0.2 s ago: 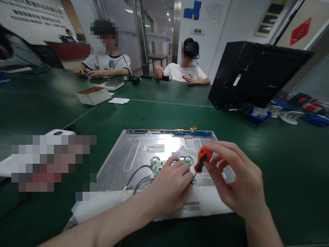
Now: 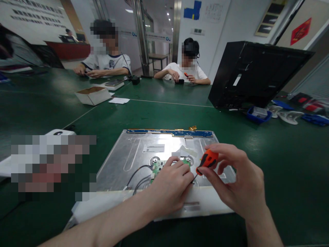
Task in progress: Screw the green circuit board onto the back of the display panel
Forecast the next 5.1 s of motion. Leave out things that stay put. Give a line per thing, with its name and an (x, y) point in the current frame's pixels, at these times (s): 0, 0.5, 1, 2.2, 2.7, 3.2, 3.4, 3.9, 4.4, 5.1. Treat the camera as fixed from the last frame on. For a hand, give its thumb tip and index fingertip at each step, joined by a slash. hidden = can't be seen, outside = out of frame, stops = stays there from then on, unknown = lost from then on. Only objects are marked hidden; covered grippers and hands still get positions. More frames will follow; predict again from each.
right hand: (204, 169)/(209, 154) (208, 169)/(209, 151) (206, 168)/(208, 156) (210, 165)/(205, 152) (206, 166)/(207, 153) (204, 169)/(213, 155) (205, 168)/(212, 153) (208, 165)/(203, 149) (206, 169)/(212, 152) (206, 165)/(205, 152)

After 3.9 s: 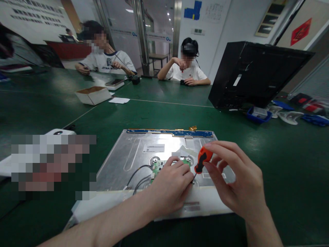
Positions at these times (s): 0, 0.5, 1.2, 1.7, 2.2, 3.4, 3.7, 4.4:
orange and black screwdriver: (203, 161) (210, 163) (205, 161) (210, 165) (203, 162) (202, 164) (208, 164) (206, 162)
left hand: (190, 183)/(192, 184) (191, 184)/(193, 184) (190, 183)/(192, 184) (190, 183)/(193, 183) (191, 183)/(192, 184) (192, 181)/(195, 178) stops
right hand: (209, 165)/(204, 149) (207, 169)/(213, 152) (206, 165)/(206, 153) (205, 170)/(214, 156) (208, 168)/(205, 153) (206, 169)/(202, 153) (206, 171)/(210, 154) (210, 171)/(205, 150)

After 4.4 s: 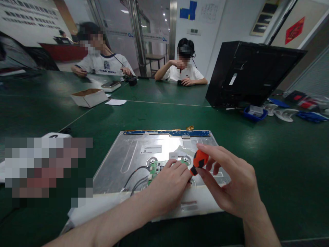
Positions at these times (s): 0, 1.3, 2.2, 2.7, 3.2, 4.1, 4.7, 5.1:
right hand: (203, 170)/(197, 149) (201, 170)/(195, 149) (201, 169)/(194, 146) (200, 169)/(195, 149) (200, 170)/(197, 149) (201, 169)/(201, 149) (197, 169)/(198, 151) (196, 169)/(199, 152)

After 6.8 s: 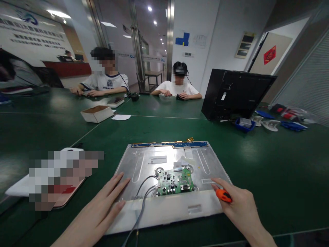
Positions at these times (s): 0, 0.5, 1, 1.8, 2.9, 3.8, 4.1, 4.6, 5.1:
orange and black screwdriver: (223, 196) (222, 172) (228, 163) (259, 174) hidden (249, 157) (260, 167) (254, 164) (247, 162)
silver display panel: (171, 180) (188, 176) (210, 172) (231, 166) (238, 163) (248, 159) (249, 159) (250, 159) (254, 159)
green circuit board: (175, 182) (175, 182) (175, 182) (175, 182) (175, 182) (249, 164) (250, 162) (250, 161) (260, 161)
right hand: (218, 189)/(211, 181) (218, 171)/(217, 175) (225, 162)/(226, 164) (254, 173)/(250, 173) unknown

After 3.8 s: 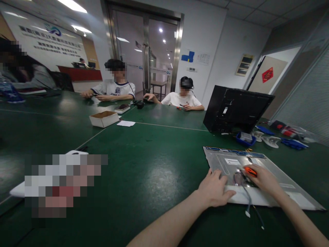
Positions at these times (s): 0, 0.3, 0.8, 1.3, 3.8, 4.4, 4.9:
orange and black screwdriver: (250, 172) (262, 183) (256, 179) (249, 177) (249, 188) (165, 236) (186, 186)
silver display panel: (250, 174) (251, 173) (252, 174) (256, 174) (268, 175) (201, 189) (174, 191)
green circuit board: (251, 178) (251, 176) (251, 175) (261, 175) (176, 192) stops
left hand: (237, 194)/(228, 181) (235, 200)/(228, 184) (227, 183)/(216, 174) (228, 191)/(224, 183) (203, 204)/(204, 194) (184, 166)/(186, 161) (158, 171)/(161, 162)
right hand: (245, 172)/(242, 171) (253, 183)/(252, 183) (246, 178)/(249, 181) (243, 178)/(242, 177) (238, 183)/(252, 197) outside/(158, 203) (182, 190)/(178, 185)

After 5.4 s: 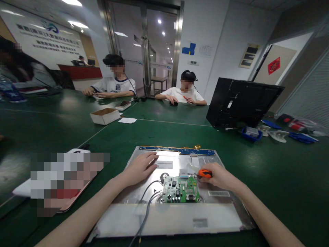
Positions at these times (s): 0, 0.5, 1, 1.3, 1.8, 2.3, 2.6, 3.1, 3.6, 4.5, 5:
orange and black screwdriver: (205, 174) (207, 177) (205, 175) (204, 173) (204, 173) (204, 173) (204, 173) (204, 173) (200, 166) (183, 203) (188, 191)
green circuit board: (181, 189) (181, 189) (181, 189) (181, 189) (181, 189) (181, 189) (181, 189) (181, 189) (181, 189) (176, 191) (177, 179)
left hand: (156, 164)/(159, 159) (156, 182)/(159, 183) (157, 192)/(157, 194) (160, 169)/(161, 172) (163, 176)/(164, 177) (163, 181)/(163, 183) (162, 180)/(161, 183) (160, 170)/(160, 172) (161, 168)/(163, 169) stops
right hand: (201, 181)/(202, 180) (201, 187)/(202, 182) (204, 178)/(202, 179) (202, 175)/(204, 179) (203, 175)/(202, 179) (203, 175)/(203, 179) (203, 175)/(202, 179) (206, 176)/(202, 176) (201, 170)/(197, 170) (180, 212)/(173, 190) (192, 185)/(182, 181)

